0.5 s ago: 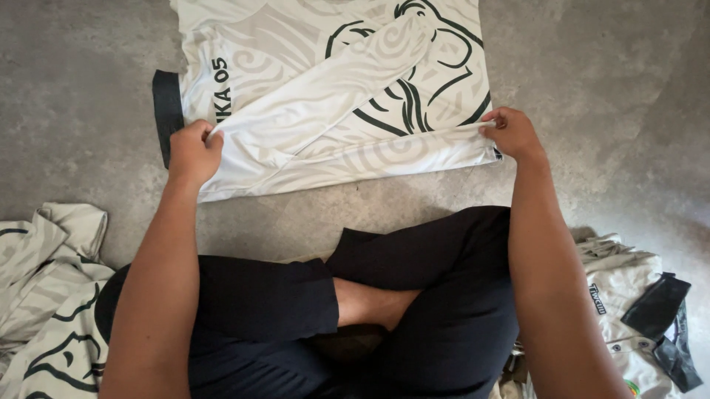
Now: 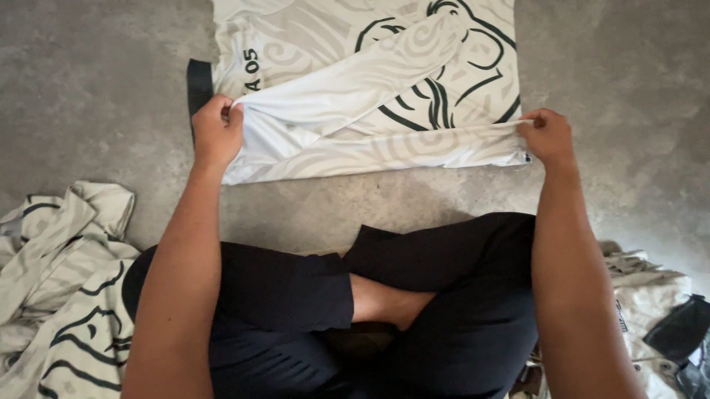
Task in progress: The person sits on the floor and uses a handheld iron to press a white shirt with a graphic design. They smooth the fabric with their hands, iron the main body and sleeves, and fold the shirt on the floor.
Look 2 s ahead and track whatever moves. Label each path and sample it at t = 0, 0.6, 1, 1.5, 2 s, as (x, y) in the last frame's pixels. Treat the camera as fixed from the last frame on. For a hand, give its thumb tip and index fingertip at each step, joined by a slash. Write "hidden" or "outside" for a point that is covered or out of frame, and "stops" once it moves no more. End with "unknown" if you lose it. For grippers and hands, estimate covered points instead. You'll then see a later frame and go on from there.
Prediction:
left hand: (238, 105)/(236, 107) (257, 122)/(240, 113) (234, 175)/(204, 162) (233, 174)/(222, 156) (226, 181)/(216, 193)
right hand: (520, 128)/(523, 120) (521, 137)/(536, 129) (511, 164)/(529, 169) (514, 168)/(523, 162) (528, 179)/(533, 180)

